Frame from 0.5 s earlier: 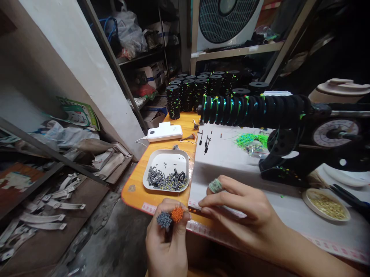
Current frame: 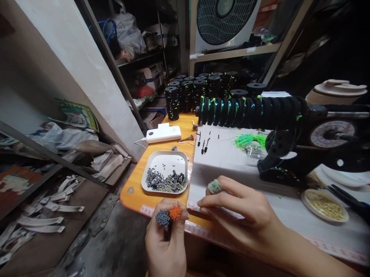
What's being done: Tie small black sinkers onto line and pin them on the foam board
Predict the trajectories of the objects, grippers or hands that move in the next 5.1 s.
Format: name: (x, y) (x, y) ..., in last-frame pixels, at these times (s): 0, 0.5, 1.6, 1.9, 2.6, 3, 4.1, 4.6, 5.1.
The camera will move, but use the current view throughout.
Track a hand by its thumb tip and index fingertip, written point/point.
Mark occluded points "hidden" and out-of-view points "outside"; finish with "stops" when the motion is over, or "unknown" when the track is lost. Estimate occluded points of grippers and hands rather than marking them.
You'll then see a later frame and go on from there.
gray bead bundle: (162, 219) (174, 212) (176, 157) (199, 178) (187, 189) (189, 192) (154, 196) (184, 195) (188, 200)
orange bead bundle: (175, 212) (185, 208) (188, 170) (188, 163) stops
green bead bundle: (214, 187) (214, 187) (226, 170) (226, 166) (220, 176) (230, 173) (219, 181) (223, 175) (221, 172)
left hand: (183, 205)/(181, 212) (193, 205)/(193, 212) (187, 163)/(185, 161) (202, 183)/(208, 191) (194, 191)/(194, 200) (193, 195)/(193, 210) (167, 193)/(166, 205) (191, 199)/(193, 211) (189, 199)/(194, 214)
right hand: (208, 206)/(199, 209) (208, 208)/(200, 210) (213, 185)/(209, 190) (215, 181)/(211, 184) (212, 191)/(208, 194) (218, 191)/(214, 194) (215, 204)/(209, 208) (214, 196)/(211, 206) (213, 194)/(209, 202)

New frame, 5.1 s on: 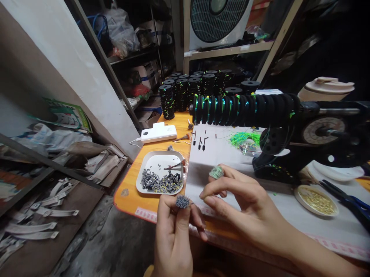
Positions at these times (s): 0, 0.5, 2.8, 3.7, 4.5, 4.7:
gray bead bundle: (183, 202) (188, 201) (112, 233) (165, 166) (173, 200) (173, 200)
green bead bundle: (216, 172) (216, 179) (213, 184) (214, 179) stops
small black sinker: hidden hidden hidden (187, 179) (190, 196) (190, 196)
left hand: (183, 201)/(189, 216) (191, 201)/(194, 205) (130, 209)/(129, 206) (186, 178)/(186, 171) (189, 195)/(189, 193) (189, 194)/(189, 193)
right hand: (208, 195)/(204, 204) (207, 199)/(198, 203) (216, 203)/(204, 206) (209, 200)/(208, 210) (211, 204)/(214, 215) (211, 203)/(214, 215)

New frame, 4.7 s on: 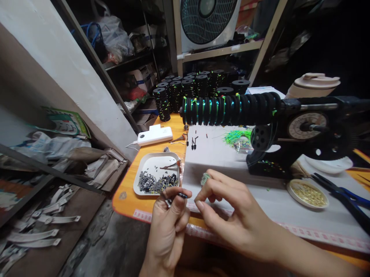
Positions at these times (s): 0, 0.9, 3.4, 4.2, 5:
gray bead bundle: (166, 200) (150, 203) hidden (154, 170) (196, 185)
green bead bundle: (205, 179) (202, 179) hidden (208, 175) (216, 168)
small black sinker: (183, 195) (191, 201) hidden hidden hidden
left hand: (181, 194)/(182, 193) (183, 201)/(180, 207) unknown
right hand: (202, 201)/(204, 212) (197, 199)/(191, 203) (199, 187)/(198, 192) (206, 193)/(201, 198) (208, 185)/(207, 191)

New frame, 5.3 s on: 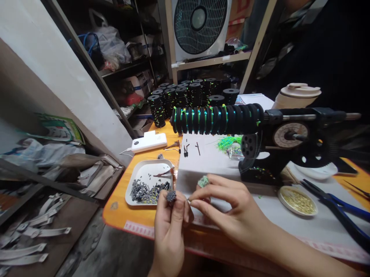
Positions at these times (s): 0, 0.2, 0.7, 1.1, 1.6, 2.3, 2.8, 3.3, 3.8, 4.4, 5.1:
gray bead bundle: (171, 197) (167, 203) (172, 205) (159, 211) (165, 195) (174, 172) (180, 156) (178, 170) (176, 194) (158, 204) (149, 224)
green bead bundle: (203, 182) (201, 186) (200, 190) (198, 188) (208, 173) hidden hidden hidden hidden (196, 130) (177, 184)
small black sinker: hidden hidden hidden hidden hidden (176, 164) (192, 173) (208, 182) (188, 182) stops
left hand: (179, 199)/(183, 204) (174, 203)/(176, 214) (178, 206)/(178, 215) (171, 208)/(175, 216) (190, 203)/(182, 193) unknown
right hand: (197, 199)/(193, 206) (197, 201)/(191, 207) (193, 211)/(190, 213) (196, 211)/(192, 218) (204, 197)/(202, 203) (204, 152)/(199, 144) (209, 179)/(210, 197) (205, 172)/(195, 183) (201, 169)/(188, 170) (200, 153)/(185, 152) (177, 194)/(168, 190)

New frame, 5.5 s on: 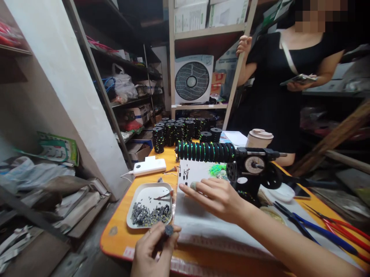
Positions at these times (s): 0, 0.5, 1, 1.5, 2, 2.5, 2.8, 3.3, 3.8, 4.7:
gray bead bundle: (169, 230) (181, 164) (186, 161) (184, 181) (165, 248) (162, 188) (161, 193) (174, 228) (153, 262) outside
orange bead bundle: (172, 193) (172, 193) (172, 193) (172, 193) (172, 193) (169, 192) (168, 192) (182, 219) (160, 249) (150, 276)
green bead bundle: (194, 185) hidden hidden hidden (192, 202) (196, 203) (195, 201) (196, 200) (191, 214) (195, 219)
left hand: (177, 232)/(178, 230) (196, 164)/(192, 163) (201, 159)/(198, 167) (201, 180)/(195, 184) (185, 243)/(182, 260) (165, 195)/(169, 192) (168, 195)/(171, 199) (186, 219)/(185, 222) (167, 248)/(167, 260) (158, 266)/(163, 275)
right hand: (195, 195)/(182, 190) (196, 176)/(192, 172) (196, 208)/(198, 223) (218, 236)/(210, 232) (200, 222)/(186, 216) (195, 215)/(189, 218) (193, 215)/(188, 219) (190, 214)/(186, 219) (190, 233)/(182, 238) (196, 235)/(185, 244)

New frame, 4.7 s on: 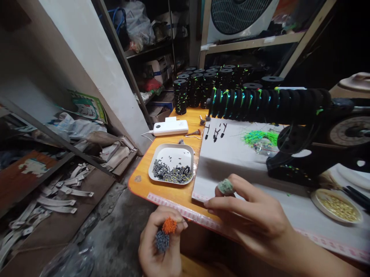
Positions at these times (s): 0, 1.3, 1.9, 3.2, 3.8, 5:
gray bead bundle: (162, 241) (168, 176) (182, 148) (207, 185) (192, 187) (190, 192)
orange bead bundle: (169, 226) (176, 169) (191, 152) (195, 155) stops
green bead bundle: (225, 187) (231, 172) (235, 164) (229, 169) (235, 163) (228, 177)
left hand: (177, 220)/(182, 228) (176, 175)/(175, 173) (188, 153)/(188, 152) (215, 191)/(214, 187) (197, 189)/(201, 195) (197, 193)/(202, 199)
right hand: (224, 203)/(209, 209) (228, 193)/(227, 199) (220, 180)/(215, 183) (221, 189)/(222, 196) (226, 180)/(224, 189) (217, 196)/(212, 199)

